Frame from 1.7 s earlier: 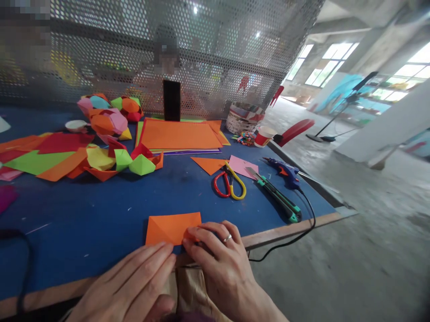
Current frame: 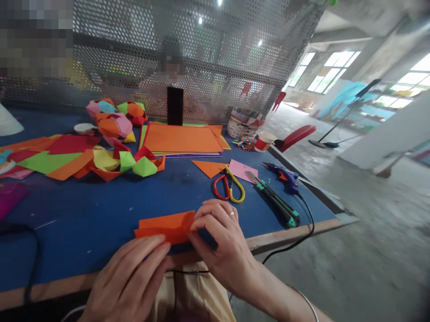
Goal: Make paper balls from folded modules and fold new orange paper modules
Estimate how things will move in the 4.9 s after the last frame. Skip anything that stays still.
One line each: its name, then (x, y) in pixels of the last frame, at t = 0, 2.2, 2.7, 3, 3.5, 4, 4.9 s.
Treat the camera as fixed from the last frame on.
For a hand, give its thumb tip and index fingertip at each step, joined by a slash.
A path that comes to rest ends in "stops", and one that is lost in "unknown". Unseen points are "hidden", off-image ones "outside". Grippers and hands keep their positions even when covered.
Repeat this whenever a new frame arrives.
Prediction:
small creased orange paper square: (167, 229) (166, 228) (168, 231) (174, 232) (177, 239) (175, 244) (171, 229)
right hand: (194, 228)/(193, 233) (178, 231)/(186, 237) (187, 244)/(181, 244) (199, 240)/(189, 253) (208, 246)/(200, 259) (207, 246)/(201, 255) (192, 220)/(197, 231)

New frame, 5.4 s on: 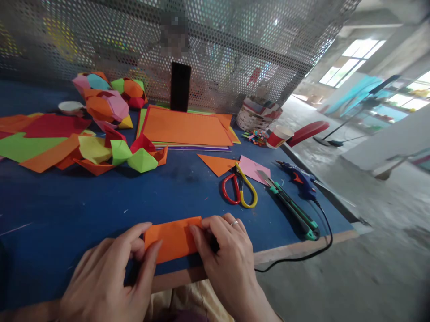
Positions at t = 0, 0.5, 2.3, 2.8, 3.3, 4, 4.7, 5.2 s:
small creased orange paper square: (173, 239) (172, 273) (176, 240) (176, 240) (177, 236) (177, 235) (174, 242) (175, 247)
left hand: (151, 242)/(150, 224) (136, 291)/(166, 297) unknown
right hand: (196, 225)/(200, 238) (201, 267)/(185, 267) (201, 224)/(205, 238) (200, 225)/(205, 242) (201, 220)/(201, 222) (194, 239)/(206, 211) (212, 250)/(186, 235) (215, 254)/(196, 256)

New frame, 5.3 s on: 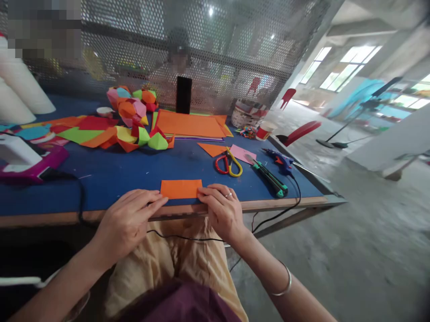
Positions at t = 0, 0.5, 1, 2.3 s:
left hand: (142, 208)/(168, 199) (171, 205)/(190, 199) (152, 205)/(174, 198) (175, 205)/(185, 203)
right hand: (209, 197)/(197, 199) (207, 198)/(196, 198) (205, 205)/(194, 197) (199, 206)/(193, 199)

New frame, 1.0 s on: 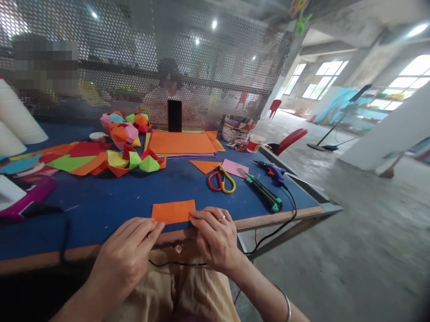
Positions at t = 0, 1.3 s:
left hand: (142, 236)/(165, 225) (166, 233)/(177, 229)

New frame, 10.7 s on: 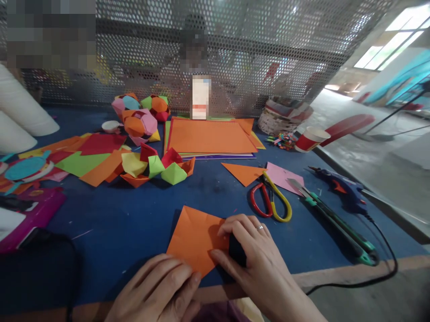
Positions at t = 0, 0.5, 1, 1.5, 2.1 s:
left hand: (192, 285)/(201, 273) (200, 302)/(202, 281) (186, 308)/(195, 288) (134, 277)/(171, 257) (151, 253)/(180, 243)
right hand: (213, 248)/(219, 242) (209, 260)/(210, 242) (226, 244)/(212, 239) (234, 267)/(215, 268) (217, 269)/(204, 263)

